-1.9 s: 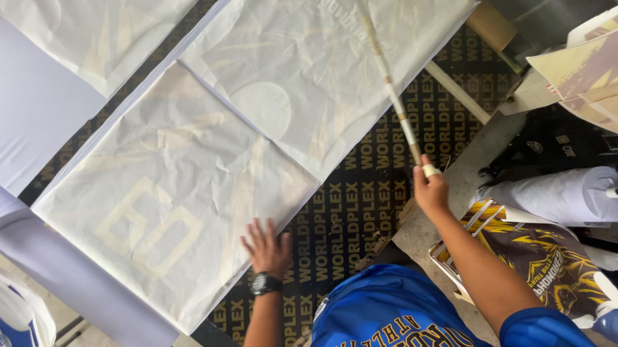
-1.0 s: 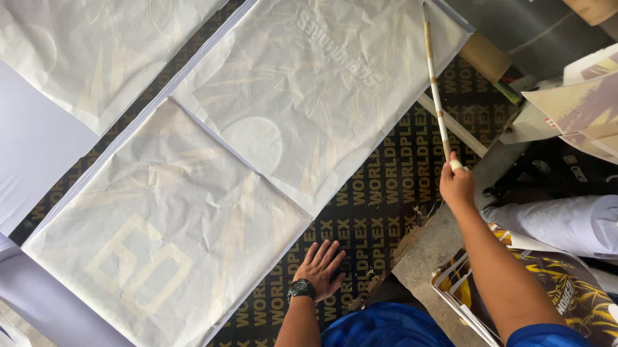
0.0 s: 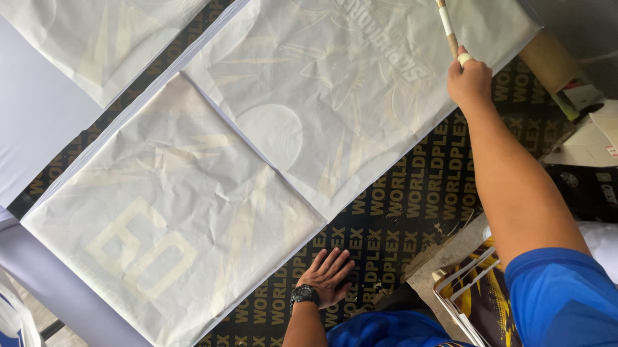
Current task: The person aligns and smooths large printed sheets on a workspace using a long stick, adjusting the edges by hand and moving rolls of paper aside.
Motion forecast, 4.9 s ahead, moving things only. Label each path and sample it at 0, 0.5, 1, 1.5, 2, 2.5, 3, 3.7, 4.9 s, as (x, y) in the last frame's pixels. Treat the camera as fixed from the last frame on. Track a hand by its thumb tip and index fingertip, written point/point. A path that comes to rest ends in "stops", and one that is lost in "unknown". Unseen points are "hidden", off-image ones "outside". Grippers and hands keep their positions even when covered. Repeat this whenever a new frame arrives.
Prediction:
long taped stick: (442, 8) (498, 110) (506, 130) (504, 131) (493, 82) (479, 54) (459, 21) (447, 6) (518, 95)
right hand: (456, 61)/(460, 48) (497, 184)/(505, 174) (500, 209)/(508, 199) (499, 205)/(508, 195) (498, 164)/(507, 153) (490, 132)/(497, 120) (473, 95)/(479, 84) (455, 39)/(460, 27) (523, 177)/(533, 166)

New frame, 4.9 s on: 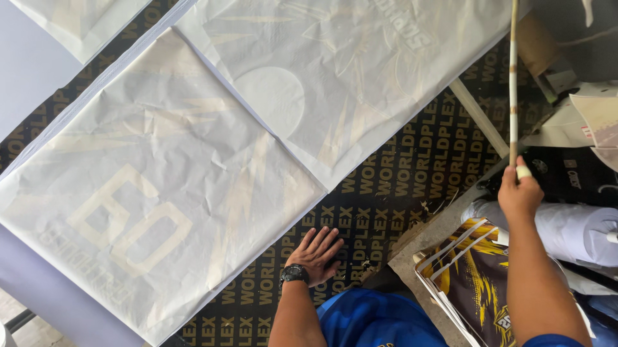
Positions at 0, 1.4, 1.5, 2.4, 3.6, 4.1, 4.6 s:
long taped stick: (513, 87) (498, 29) (514, 59) (532, 112) (396, 69) (282, 117) (265, 125)
right hand: (510, 167)/(520, 157) (508, 101)/(516, 93) (523, 138)/(529, 133) (520, 206)/(528, 202) (432, 140)/(437, 131) (348, 189)/(349, 171) (329, 181)/(329, 166)

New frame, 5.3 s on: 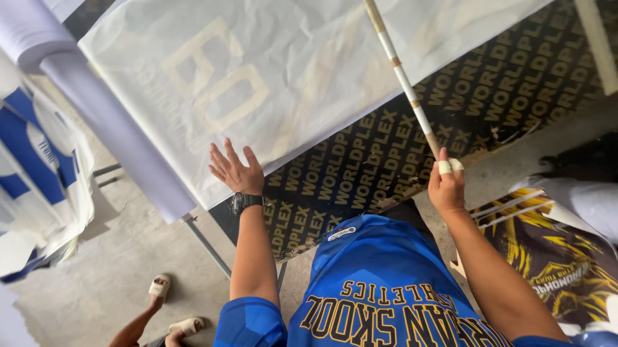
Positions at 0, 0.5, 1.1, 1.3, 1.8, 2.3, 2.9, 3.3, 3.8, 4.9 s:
long taped stick: (400, 73) (317, 144) (372, 94) (364, 49) (319, 26) (304, 41) (306, 40) (271, 64) (335, 3) (368, 54)
left hand: (245, 150)/(224, 139) (250, 158)/(228, 148) (252, 161)/(226, 151) (246, 162)/(216, 154) (249, 167)/(215, 160) (205, 182)/(184, 185) (199, 188)/(182, 189) (203, 188)/(182, 190) (203, 188)/(177, 189) (210, 183)/(183, 184)
right hand: (435, 165)/(442, 149) (388, 191)/(382, 173) (421, 177)/(426, 158) (405, 141)/(413, 122) (371, 113)/(375, 92) (359, 115)/(361, 94) (358, 109)/(360, 90) (340, 130)/(338, 109) (378, 90)/(383, 70) (411, 146)/(416, 128)

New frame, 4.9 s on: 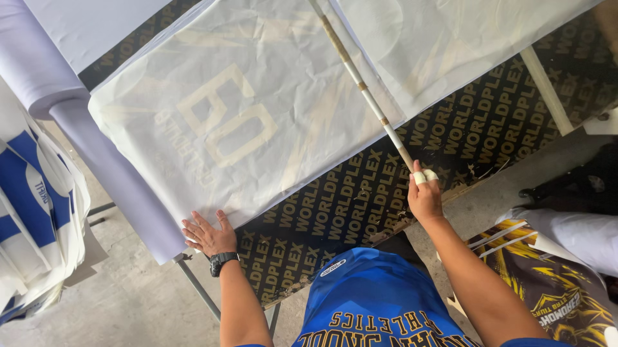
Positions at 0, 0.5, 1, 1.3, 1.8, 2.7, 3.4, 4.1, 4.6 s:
long taped stick: (369, 96) (380, 109) (408, 82) (386, 84) (320, 151) (355, 159) (354, 165) (575, 71) (444, 121)
left hand: (219, 211)/(191, 213) (219, 212)/(192, 214) (216, 216)/(188, 218) (213, 220)/(187, 222) (213, 221)/(185, 227) (300, 196)/(291, 184) (304, 197)/(293, 185) (306, 198)/(297, 182) (307, 197)/(297, 181)
right hand: (410, 178)/(414, 161) (414, 182)/(418, 165) (434, 174)/(441, 158) (416, 168)/(423, 152) (381, 203)/(380, 188) (416, 216)/(417, 202) (413, 218)/(412, 204) (549, 184)/(558, 175) (456, 207)/(462, 197)

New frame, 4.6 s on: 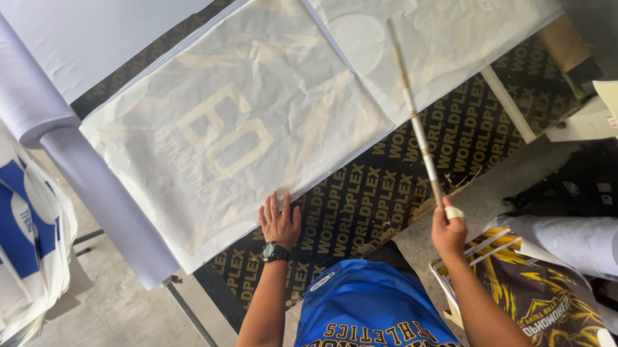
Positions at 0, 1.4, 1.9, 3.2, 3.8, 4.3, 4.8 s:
long taped stick: (419, 130) (392, 149) (389, 153) (340, 205) (355, 229) (353, 230) (350, 226)
thin white fabric roll: (109, 207) (109, 207) (109, 207) (109, 207) (109, 207) (121, 217) (118, 221)
left hand: (297, 210)/(287, 194) (290, 214)/(274, 197) (290, 215)/(274, 198) (192, 263)/(179, 276) (170, 283)/(164, 286) (155, 282)/(155, 283) (155, 275)/(150, 281)
right hand: (439, 209)/(443, 200) (424, 217)/(429, 205) (423, 218)/(427, 206) (401, 215)/(404, 203) (401, 213)/(402, 203) (394, 211)/(395, 200) (389, 207)/(390, 196)

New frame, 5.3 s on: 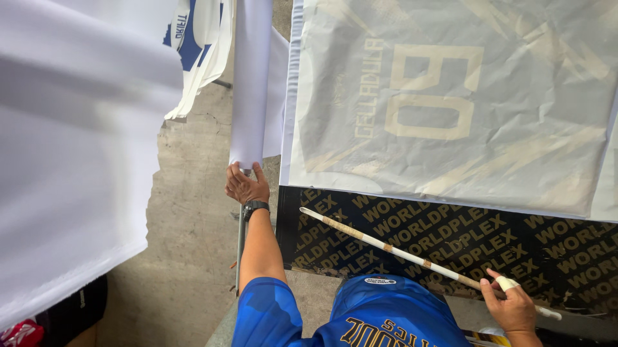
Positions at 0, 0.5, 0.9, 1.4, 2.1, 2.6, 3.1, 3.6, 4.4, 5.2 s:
long taped stick: (423, 262) (423, 262) (424, 264) (424, 262) (424, 260) (415, 256) (418, 260) (412, 275) (426, 296) (423, 265)
left hand: (255, 165)/(236, 163) (255, 162)/(238, 160) (228, 154)/(217, 157) (213, 155)/(208, 159) (277, 99)/(271, 90) outside outside (380, 140)/(384, 118) (397, 280)/(397, 279) (395, 265)/(401, 256)
right hand: (482, 280)/(487, 271) (482, 281)/(488, 273) (481, 285)/(487, 276) (481, 283)/(487, 275) (478, 277)/(498, 258) (466, 258)/(494, 240) (470, 266)/(498, 245) (463, 295)/(490, 277) (482, 325)/(494, 317) outside

